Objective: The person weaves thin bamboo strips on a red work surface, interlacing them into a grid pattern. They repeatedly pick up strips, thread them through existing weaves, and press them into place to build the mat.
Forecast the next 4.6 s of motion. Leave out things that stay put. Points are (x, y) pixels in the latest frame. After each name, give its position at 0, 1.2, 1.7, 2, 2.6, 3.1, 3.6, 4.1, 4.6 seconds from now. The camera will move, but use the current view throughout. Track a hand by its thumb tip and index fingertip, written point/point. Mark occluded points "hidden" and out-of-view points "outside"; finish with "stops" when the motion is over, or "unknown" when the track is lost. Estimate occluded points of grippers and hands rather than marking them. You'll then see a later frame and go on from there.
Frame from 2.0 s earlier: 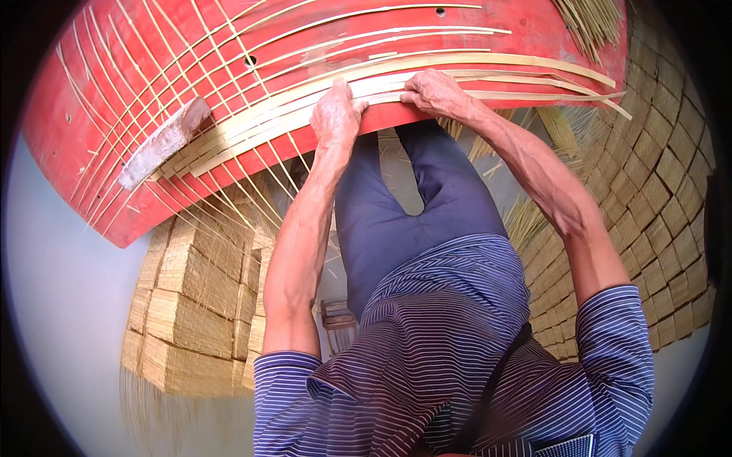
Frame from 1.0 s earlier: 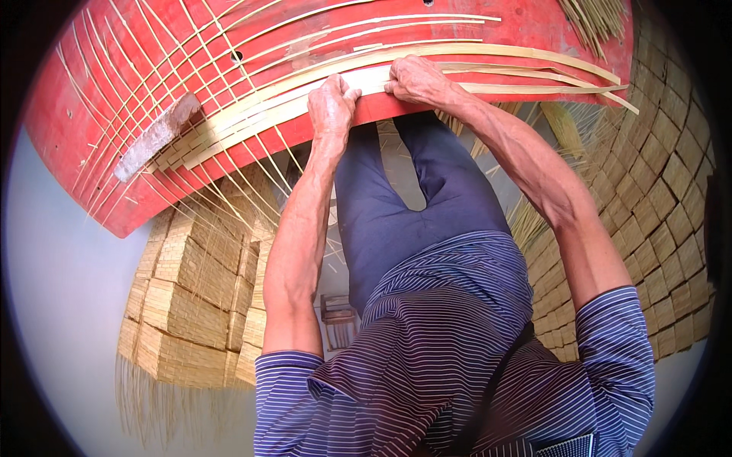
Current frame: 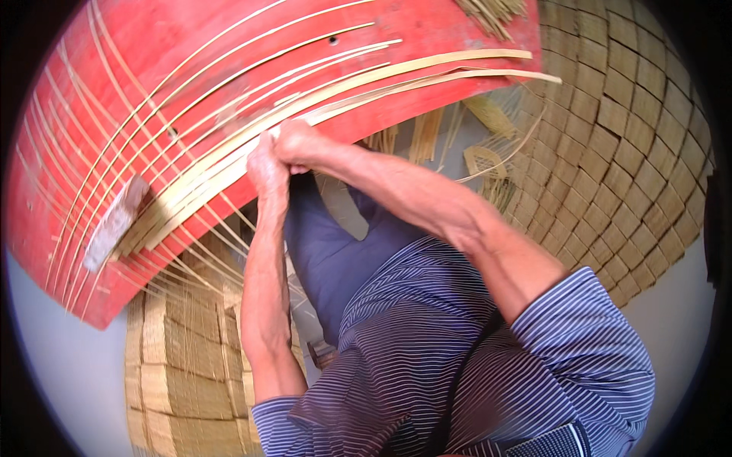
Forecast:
bunch of wide bamboo strips: (272, 128) (365, 101) (367, 100) (369, 102) (373, 101) (370, 102) (366, 102) (367, 98) (388, 97)
left hand: (267, 134)/(284, 150) (284, 142)/(266, 155) (282, 145)/(265, 157) (276, 150)/(259, 163) (277, 149)/(262, 163) (278, 150)/(263, 163) (284, 144)/(267, 157) (278, 148)/(261, 160) (271, 150)/(255, 165)
right hand: (279, 154)/(286, 160) (461, 85)/(466, 88) (459, 81)/(458, 85) (458, 84)/(458, 88) (458, 86)/(459, 88) (459, 85)/(461, 88) (456, 84)/(458, 88) (450, 84)/(452, 88) (499, 77)/(502, 80)

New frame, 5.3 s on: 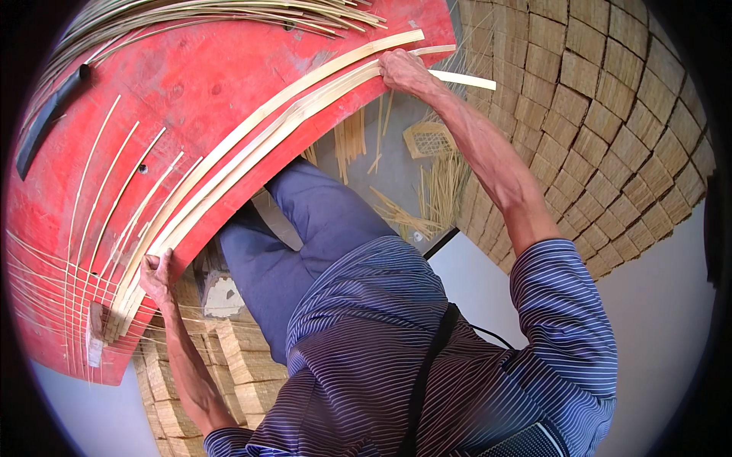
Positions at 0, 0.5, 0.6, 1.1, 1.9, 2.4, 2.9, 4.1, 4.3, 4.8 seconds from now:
bunch of wide bamboo strips: (234, 166) (220, 154) (246, 147) (233, 160) (236, 149) (169, 219) (143, 282) (145, 242) (152, 220) (150, 207)
left hand: (165, 250)/(159, 268) (174, 249)/(168, 258) (183, 240)/(176, 253) (176, 243)/(169, 259) (178, 236)/(166, 245) (172, 252)/(168, 258) (193, 249)/(191, 239) (109, 337)/(107, 320) (110, 325)/(107, 320) (146, 341)/(152, 334)
right hand: (385, 71)/(387, 70) (361, 57)/(362, 49) (374, 61)/(374, 54) (366, 67)/(365, 70) (370, 67)/(367, 70) (311, 104)/(306, 101) (161, 284)/(136, 287) (125, 281)/(123, 279) (123, 275)/(124, 274) (122, 281)/(122, 278)

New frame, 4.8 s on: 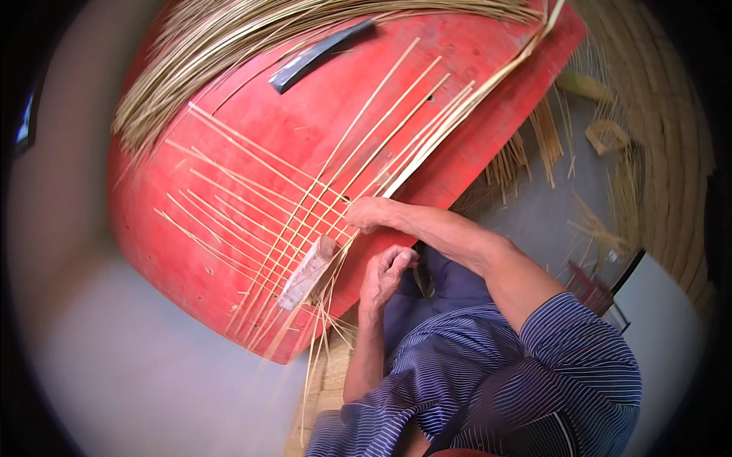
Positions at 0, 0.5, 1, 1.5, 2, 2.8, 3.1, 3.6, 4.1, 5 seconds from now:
bunch of wide bamboo strips: (417, 158) (415, 156) (437, 158) (436, 160) (425, 161) (420, 174) (421, 167) (447, 151) (430, 167) (400, 172)
left hand: (406, 253)/(412, 251) (430, 117)/(422, 121) (432, 157)/(432, 150) (433, 157)/(429, 151) (424, 161)/(422, 159) (410, 174)/(405, 172) (416, 171)/(416, 164) (447, 141)/(446, 130) (352, 120)/(353, 116) (373, 205)/(373, 203)
right hand: (369, 224)/(369, 222) (381, 205)/(383, 207) (448, 140)/(443, 154) (454, 141)/(448, 155) (439, 148)/(438, 153) (438, 158)/(439, 164) (434, 148)/(432, 147) (431, 150)/(422, 153) (430, 144)/(418, 147) (404, 161)/(400, 164)

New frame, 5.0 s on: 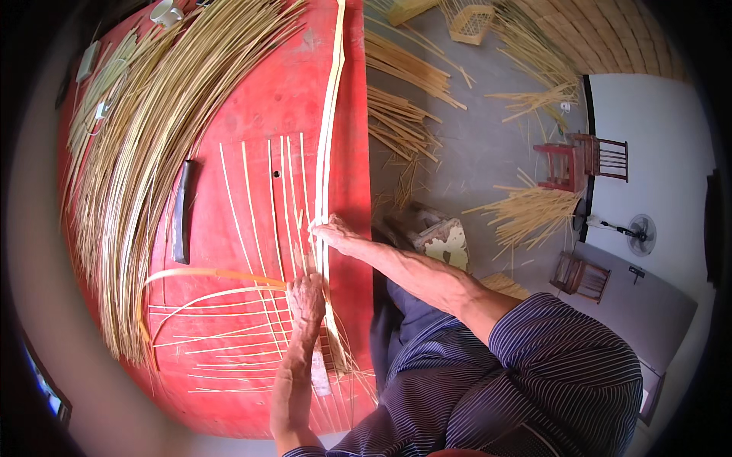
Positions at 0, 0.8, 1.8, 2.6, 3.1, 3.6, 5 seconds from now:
bunch of wide bamboo strips: (320, 240) (326, 241) (323, 287) (285, 282) (279, 282) (265, 298) (253, 295)
left hand: (322, 282)/(320, 280) (321, 284)/(323, 283) (342, 306)/(332, 301) (327, 308)/(326, 306) (324, 302)/(318, 293) (316, 311)/(297, 303) (282, 294)/(272, 289)
right hand: (316, 229)/(315, 233) (313, 223)/(314, 230) (315, 131)/(313, 135) (333, 319)/(327, 297) (332, 310)/(328, 300) (336, 310)/(329, 299) (332, 304)/(311, 297)

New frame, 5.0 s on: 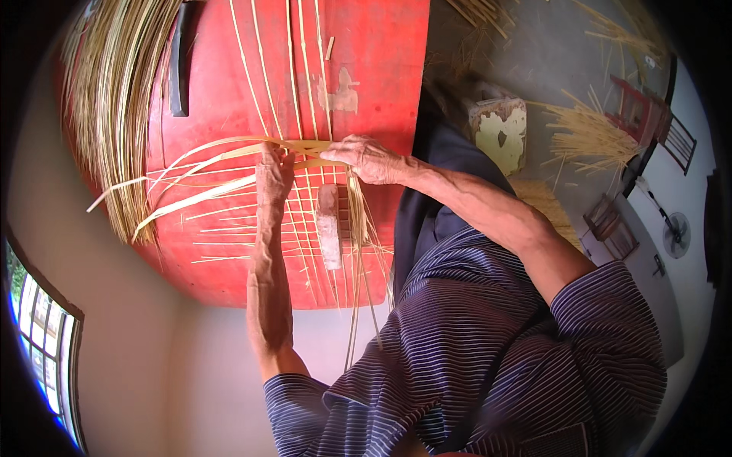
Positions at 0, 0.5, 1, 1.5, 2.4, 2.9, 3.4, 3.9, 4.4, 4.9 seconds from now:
bunch of wide bamboo strips: (252, 154) (256, 126) (244, 118) (252, 142) (244, 165) (247, 161) (244, 161) (234, 162) (226, 166) (241, 168)
thin bamboo strip: (323, 63) (323, 63) (323, 63) (244, 73) (262, 242) (319, 236) (305, 247) (303, 273) stops
left hand: (288, 152)/(276, 146) (250, 122)/(260, 109) (287, 100)/(308, 90) (287, 114)/(301, 112) (301, 182)/(309, 177) (328, 179)/(327, 173) (327, 179)/(326, 173) (282, 171)/(286, 169) (270, 157)/(264, 148) (286, 181)/(281, 178)
right hand: (349, 165)/(322, 155) (351, 165)/(325, 164) (351, 169)/(315, 167) (347, 173)/(314, 170) (350, 165)/(320, 151) (351, 164)/(323, 149) (347, 169)/(323, 149) (331, 172)/(327, 152) (335, 171)/(321, 156) (333, 165)/(317, 157)

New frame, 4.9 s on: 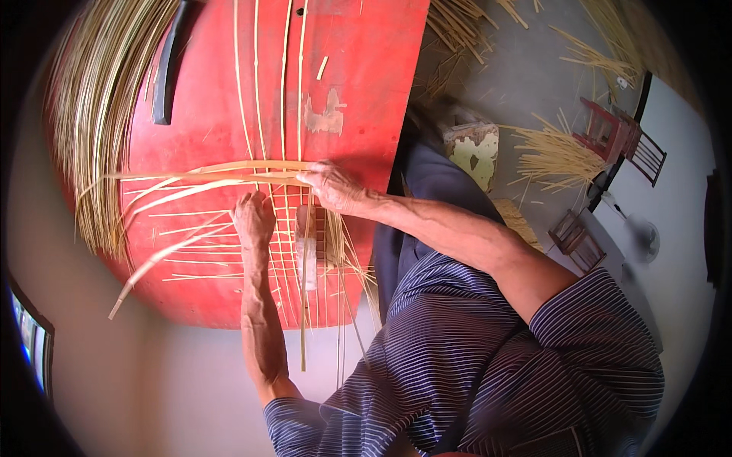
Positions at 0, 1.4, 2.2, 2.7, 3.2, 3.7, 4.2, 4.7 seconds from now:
bunch of wide bamboo strips: (223, 179) (214, 160) (214, 191) (252, 153) (255, 147) (250, 149) (222, 202) (217, 199)
left hand: (267, 196)/(261, 193) (252, 151)/(245, 135) (299, 193)/(304, 191) (267, 158)/(264, 146) (261, 147)/(259, 143) (253, 147)/(256, 149) (275, 188)/(262, 188) (245, 170)/(249, 168)
right hand: (316, 184)/(300, 174) (252, 157)/(267, 157) (306, 172)/(295, 160) (311, 167)/(303, 150) (312, 161)/(309, 147) (310, 166)/(305, 152) (312, 166)/(291, 153) (314, 173)/(286, 162)

